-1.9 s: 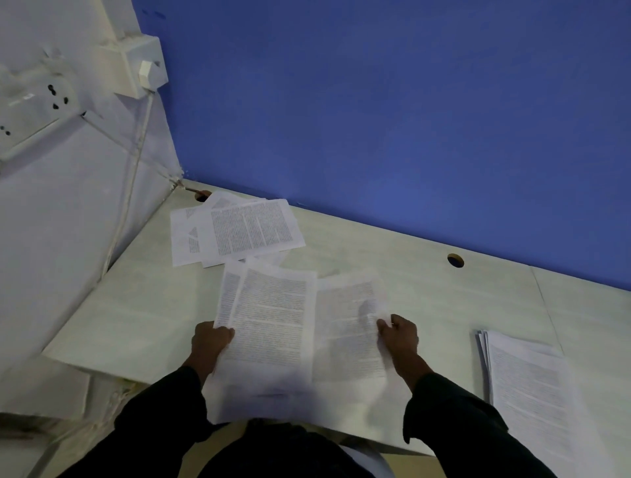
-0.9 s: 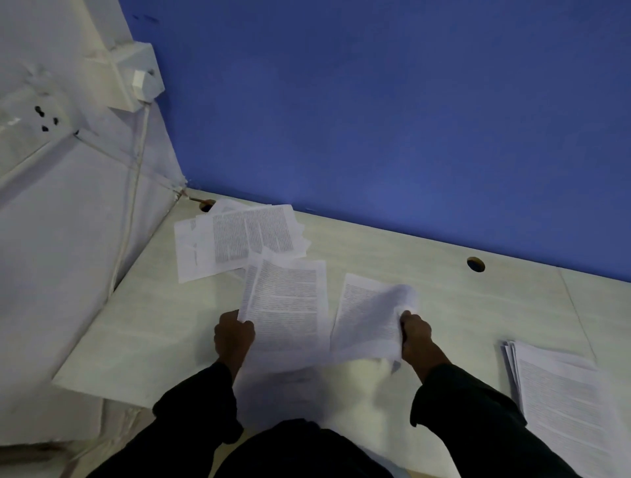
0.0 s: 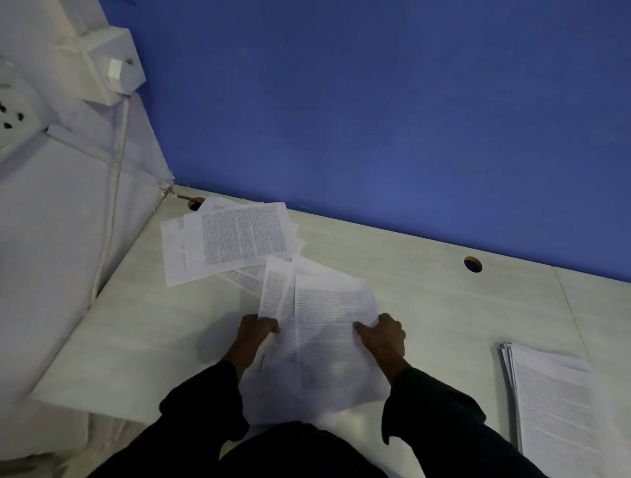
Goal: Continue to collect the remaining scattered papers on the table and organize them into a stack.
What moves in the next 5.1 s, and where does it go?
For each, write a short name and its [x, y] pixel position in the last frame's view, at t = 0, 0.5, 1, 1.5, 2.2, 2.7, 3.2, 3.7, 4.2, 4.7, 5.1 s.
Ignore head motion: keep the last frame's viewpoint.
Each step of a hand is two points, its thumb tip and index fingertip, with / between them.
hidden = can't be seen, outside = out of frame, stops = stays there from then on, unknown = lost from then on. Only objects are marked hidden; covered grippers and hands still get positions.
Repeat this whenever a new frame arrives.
bundle of printed sheets: [301, 340] [318, 342] [304, 321] [253, 244] [284, 311] [306, 315] [302, 319] [299, 324] [303, 348] [305, 354] [308, 330]
single printed sheet: [337, 340] [320, 342] [305, 321] hidden hidden hidden hidden hidden hidden hidden hidden
few loose printed sheets: [233, 240] [233, 240] [233, 240] [199, 235] [280, 244] [280, 248] [278, 244] hidden hidden hidden hidden
left hand: [282, 331]/[279, 327] [312, 315]/[305, 304] [268, 275]/[269, 277] [218, 267]/[222, 278] [263, 280]/[257, 286] [277, 290]/[245, 302] [291, 289]/[264, 278] [290, 295]/[285, 286] [296, 323]/[291, 316] [289, 352]/[297, 343] [289, 332]/[283, 333]
right hand: [354, 322]/[373, 326] [337, 312]/[342, 308] [328, 312]/[329, 306] [265, 214]/[265, 205] [312, 284]/[314, 278] [316, 291]/[343, 278] [319, 283]/[338, 277] [329, 266]/[331, 273] [328, 315]/[325, 316] [322, 337]/[322, 332] [330, 356]/[332, 346]

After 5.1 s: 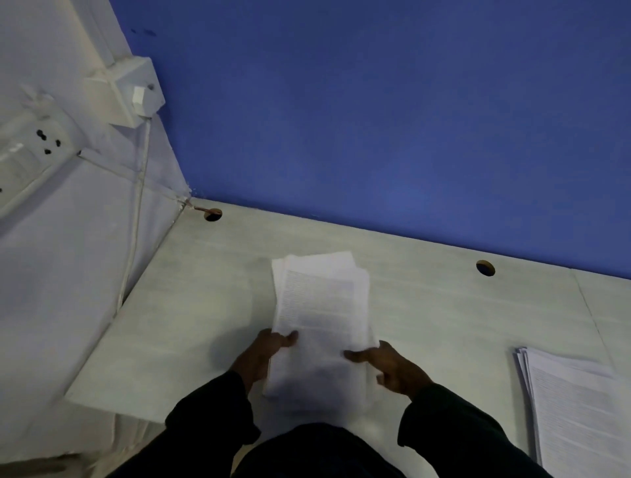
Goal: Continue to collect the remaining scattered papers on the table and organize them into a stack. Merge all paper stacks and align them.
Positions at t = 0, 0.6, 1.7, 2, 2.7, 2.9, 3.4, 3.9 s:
bundle of printed sheets: [319, 335] [350, 318] [383, 323] [394, 325] [393, 331] [434, 359] [592, 448] [602, 453]
thick stack of printed paper: [577, 416] [577, 416] [577, 416] [577, 416] [577, 416] [577, 416] [577, 416] [605, 460]
left hand: [301, 336]/[295, 338] [302, 315]/[305, 315] [367, 332]/[365, 306] [367, 303]/[365, 299] [380, 341]/[377, 317] [420, 356]/[415, 338] [564, 446]/[535, 431] [607, 440]/[545, 414]
right hand: [341, 360]/[344, 350] [388, 361]/[386, 343] [444, 322]/[433, 317] [418, 337]/[409, 314] [412, 354]/[407, 332] [456, 367]/[458, 355] [629, 455]/outside [612, 458]/outside

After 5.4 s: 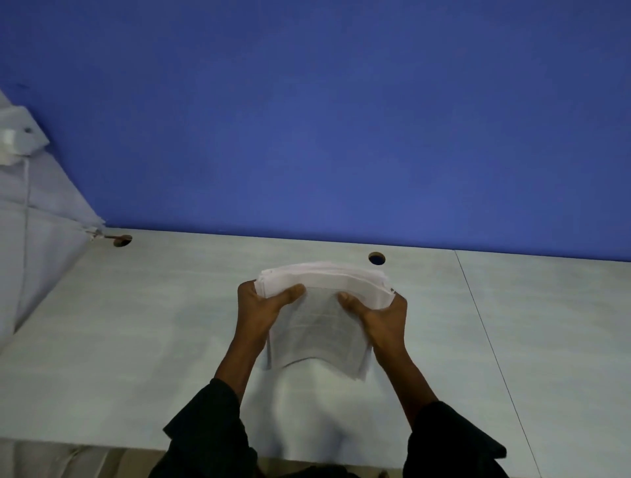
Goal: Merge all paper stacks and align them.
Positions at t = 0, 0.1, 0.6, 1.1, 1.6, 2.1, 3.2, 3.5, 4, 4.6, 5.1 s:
thick stack of printed paper: [321, 317] [319, 305] [317, 315] [318, 322] [316, 327] [302, 315] [315, 323] [316, 330] [322, 302] [327, 307] [328, 303]
left hand: [303, 288]/[290, 278] [296, 280]/[283, 269] [244, 272]/[269, 287] [275, 276]/[271, 286] [314, 273]/[294, 276] [296, 287]/[292, 271] [274, 331]/[264, 314] [290, 328]/[292, 300] [323, 290]/[311, 270] [310, 290]/[294, 269] [309, 268]/[298, 254]
right hand: [341, 295]/[357, 281] [342, 283]/[359, 267] [392, 264]/[361, 280] [357, 269]/[357, 281] [356, 277]/[356, 285] [388, 309]/[378, 315] [354, 322]/[367, 311] [349, 334]/[361, 319] [346, 324]/[357, 309] [340, 297]/[358, 278] [348, 279]/[364, 266]

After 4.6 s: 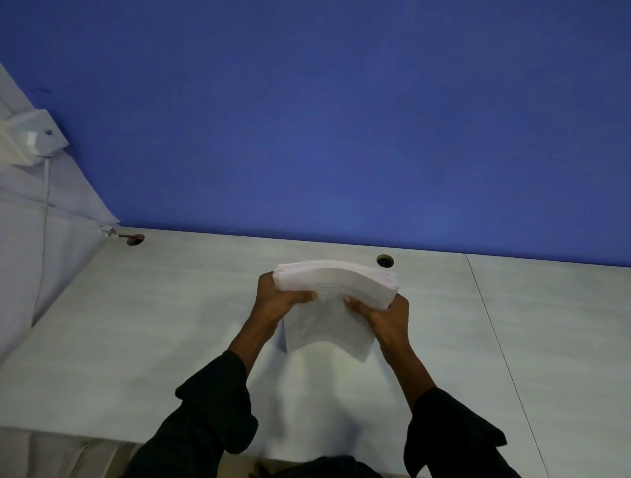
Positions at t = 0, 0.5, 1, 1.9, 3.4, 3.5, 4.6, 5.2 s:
thick stack of printed paper: [332, 307] [333, 304] [332, 303] [324, 284] [333, 330] [333, 327] [333, 309] [335, 306]
left hand: [316, 291]/[300, 270] [316, 268]/[305, 255] [285, 260]/[289, 265] [300, 259]/[287, 251] [336, 321]/[341, 297] [338, 314]/[340, 290] [317, 296]/[303, 278] [318, 304]/[305, 290]
right hand: [346, 298]/[364, 280] [354, 281]/[371, 268] [383, 263]/[373, 281] [367, 309]/[371, 302] [366, 329]/[379, 315] [372, 326]/[396, 315] [350, 301]/[362, 284] [354, 306]/[365, 295]

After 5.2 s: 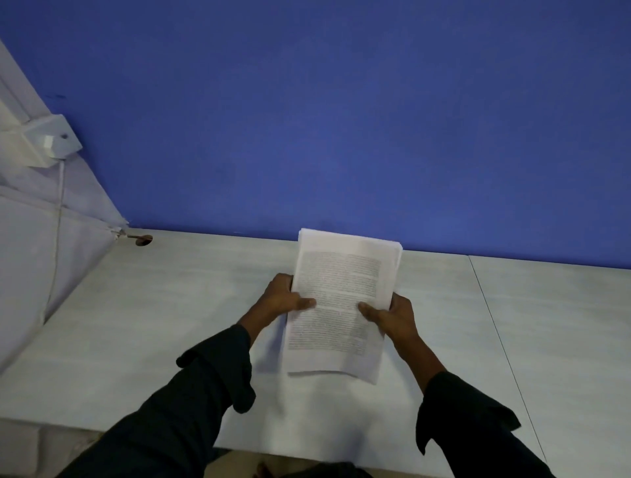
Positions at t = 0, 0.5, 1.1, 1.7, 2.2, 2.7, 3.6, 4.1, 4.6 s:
thick stack of printed paper: [339, 304] [341, 347] [343, 345] [341, 345] stops
left hand: [322, 301]/[310, 289] [320, 340]/[314, 335] [316, 346]/[312, 319] [318, 388]/[313, 319] [319, 386]/[313, 317] [317, 383]/[320, 315] [320, 383]/[319, 315] [312, 357]/[317, 321] [305, 355]/[298, 343]
right hand: [358, 305]/[368, 294] [366, 343]/[377, 335] [372, 350]/[376, 321] [357, 347]/[324, 304] [331, 319]/[317, 290] [349, 352]/[368, 298] [344, 369]/[360, 341] [310, 371]/[336, 355] [366, 362]/[394, 354]

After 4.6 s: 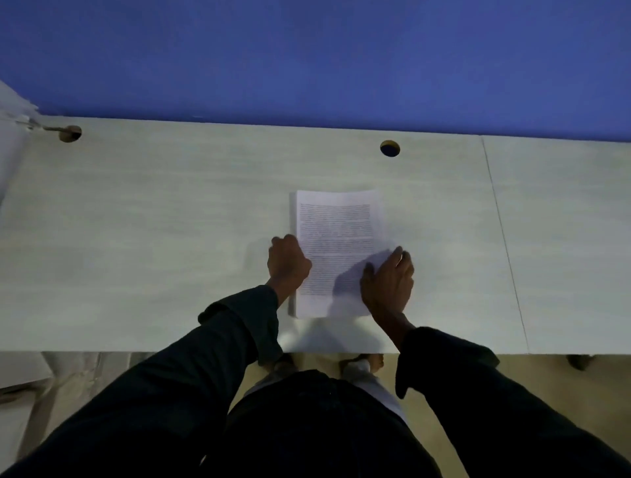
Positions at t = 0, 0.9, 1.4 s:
left hand: [303, 264]/[294, 252] [318, 323]/[290, 287] [306, 306]/[299, 287]
right hand: [369, 266]/[397, 255] [364, 330]/[397, 263] [363, 327]/[395, 267]

